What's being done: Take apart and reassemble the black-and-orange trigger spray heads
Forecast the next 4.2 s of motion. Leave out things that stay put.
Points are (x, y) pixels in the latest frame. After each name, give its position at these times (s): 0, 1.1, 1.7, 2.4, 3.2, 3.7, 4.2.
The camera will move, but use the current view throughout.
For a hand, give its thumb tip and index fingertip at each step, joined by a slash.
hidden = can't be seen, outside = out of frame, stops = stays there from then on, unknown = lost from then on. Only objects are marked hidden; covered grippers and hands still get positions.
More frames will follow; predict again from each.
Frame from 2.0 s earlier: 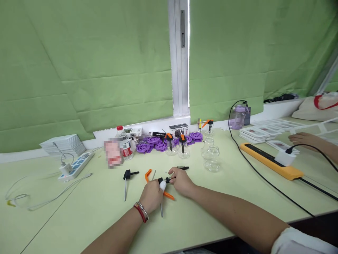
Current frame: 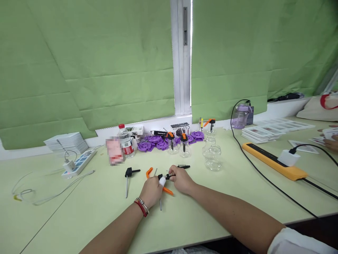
black pump cylinder: (170, 176) (170, 176) (169, 175) (170, 175) (186, 161) (187, 160) (188, 159)
right hand: (173, 178)/(170, 175) (173, 178)/(169, 175) (172, 178)/(169, 175) (173, 178)/(169, 175) (189, 162)/(186, 162) (191, 162)/(187, 162) (192, 161)/(188, 161)

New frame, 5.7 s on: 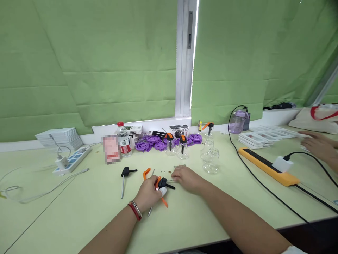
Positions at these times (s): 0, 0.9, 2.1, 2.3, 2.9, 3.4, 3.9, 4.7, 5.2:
black spray head with metal nozzle: (163, 183) (166, 192) (169, 152) (168, 156) (148, 163) (125, 173) stops
black spray head with metal nozzle: (125, 171) (125, 171) (125, 171) (125, 171) (125, 171) (106, 175) (104, 177) stops
black spray head with orange trigger: (183, 140) (183, 140) (183, 140) (183, 140) (183, 140) (184, 140) (169, 161) (148, 180) (147, 180)
orange trigger lever: (163, 200) (153, 211) (136, 180) (138, 186) (140, 181) stops
clear glass bottle: (183, 152) (183, 152) (183, 152) (183, 152) (183, 152) (182, 152) (172, 185) (146, 216) (145, 215)
black dip tube: (182, 150) (182, 150) (182, 150) (182, 150) (182, 150) hidden hidden (152, 211) (150, 210)
thin metal pin: (171, 181) (164, 184) (152, 175) (152, 175) (152, 175) (152, 175) hidden hidden hidden
left hand: (164, 188)/(161, 187) (163, 204)/(161, 203) (140, 170)/(141, 176) (139, 173)/(139, 179) (145, 171)/(143, 157) (106, 182)/(105, 179) (148, 173)/(141, 155) (151, 177)/(157, 177) (150, 176)/(156, 176)
right hand: (175, 178)/(172, 181) (161, 184)/(165, 185) (170, 156)/(171, 160) (171, 158)/(173, 163) (156, 163)/(155, 165) (180, 148)/(185, 145) (168, 178)/(177, 171) (169, 172)/(171, 176) (170, 171)/(170, 176)

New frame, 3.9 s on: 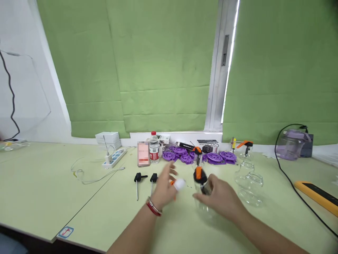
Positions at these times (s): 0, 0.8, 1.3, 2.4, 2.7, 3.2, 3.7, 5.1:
black spray head with orange trigger: (200, 176) (177, 190) (176, 189) (169, 181) (170, 181) (171, 182) (171, 180) (179, 193)
clear glass bottle: (204, 202) (177, 225) (176, 223) (175, 209) (175, 210) (175, 211) (181, 207) (202, 205)
black pump cylinder: hidden (177, 208) (175, 207) (171, 194) (172, 195) (172, 195) (175, 193) (190, 198)
black dip tube: hidden (177, 224) (175, 223) (173, 208) (173, 210) (173, 210) (178, 206) (200, 203)
left hand: (178, 182)/(172, 163) (181, 187)/(187, 188) (180, 186)/(186, 188) (171, 177)/(177, 177) (172, 177)/(178, 178) (172, 178)/(179, 179) (172, 174)/(177, 174) (180, 181)/(179, 190)
right hand: (198, 193)/(208, 188) (199, 187)/(200, 192) (199, 186)/(199, 192) (200, 193)/(199, 200) (202, 189)/(197, 189) (204, 187)/(200, 179) (205, 183)/(202, 174) (205, 193)/(198, 188)

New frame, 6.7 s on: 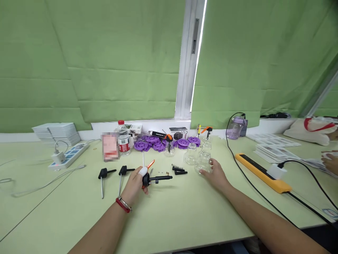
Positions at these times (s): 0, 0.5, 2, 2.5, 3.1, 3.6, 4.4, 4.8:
black spray head with orange trigger: (146, 179) (151, 183) (157, 182) (154, 180) stops
black pump cylinder: (156, 179) (163, 185) (165, 180) (163, 179) stops
black dip tube: (166, 178) (169, 183) (187, 172) stops
left hand: (148, 168)/(148, 176) (150, 172)/(154, 174) (161, 182)/(154, 189) (158, 180)/(152, 187) stops
right hand: (201, 169)/(210, 159) (169, 185)/(164, 181) (170, 182)/(164, 180) (168, 179)/(163, 177) stops

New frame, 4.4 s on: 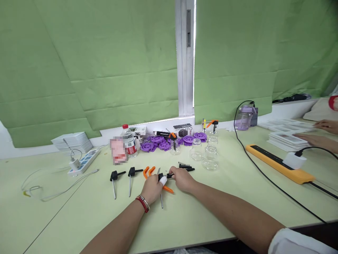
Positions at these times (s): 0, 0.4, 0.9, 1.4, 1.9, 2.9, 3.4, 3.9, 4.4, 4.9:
black spray head with orange trigger: (161, 177) (160, 177) (157, 175) (153, 179) stops
black pump cylinder: (170, 176) (170, 175) (172, 174) (189, 160) (187, 161) (189, 160) (189, 159) (186, 165) stops
tiny metal valve piece: hidden (170, 205) (170, 205) (170, 205) (172, 205) (167, 174) (169, 171) stops
left hand: (164, 177)/(161, 184) (166, 177)/(160, 183) (161, 176)/(155, 181) (158, 181)/(150, 183) (173, 216)/(173, 208) (162, 185)/(168, 186) (164, 191)/(170, 194) (172, 189)/(173, 187) stops
right hand: (174, 177)/(170, 175) (175, 177)/(171, 173) (176, 175)/(173, 175) (193, 162)/(190, 160) (194, 164)/(190, 162) (198, 161)/(191, 161) (197, 160)/(191, 161) (190, 166)/(186, 166) (187, 168)/(184, 168) (176, 159)/(178, 155)

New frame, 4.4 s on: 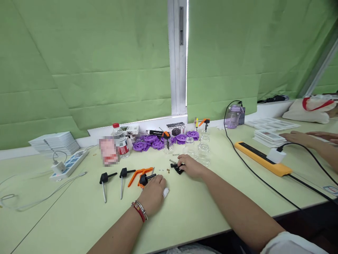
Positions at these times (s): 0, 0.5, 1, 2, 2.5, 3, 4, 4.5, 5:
black spray head with orange trigger: (143, 180) (143, 180) (143, 180) (144, 178) (146, 176) (157, 178) (162, 199) (155, 195) (156, 181)
thin metal pin: hidden hidden hidden hidden hidden hidden (167, 181) (155, 181) hidden
left hand: (167, 189)/(167, 185) (166, 189)/(167, 186) (167, 189)/(167, 186) (148, 176)/(142, 177) (147, 180)/(144, 177) (153, 182)/(155, 176) (155, 204)/(166, 197) (146, 200)/(154, 196) unknown
right hand: (181, 167)/(178, 167) (169, 158)/(171, 155) (170, 170)/(168, 164) (172, 170)/(171, 159) (171, 170)/(171, 160) (166, 182)/(166, 186) (167, 172)/(167, 174) (157, 180)/(157, 182) (154, 182)/(153, 179)

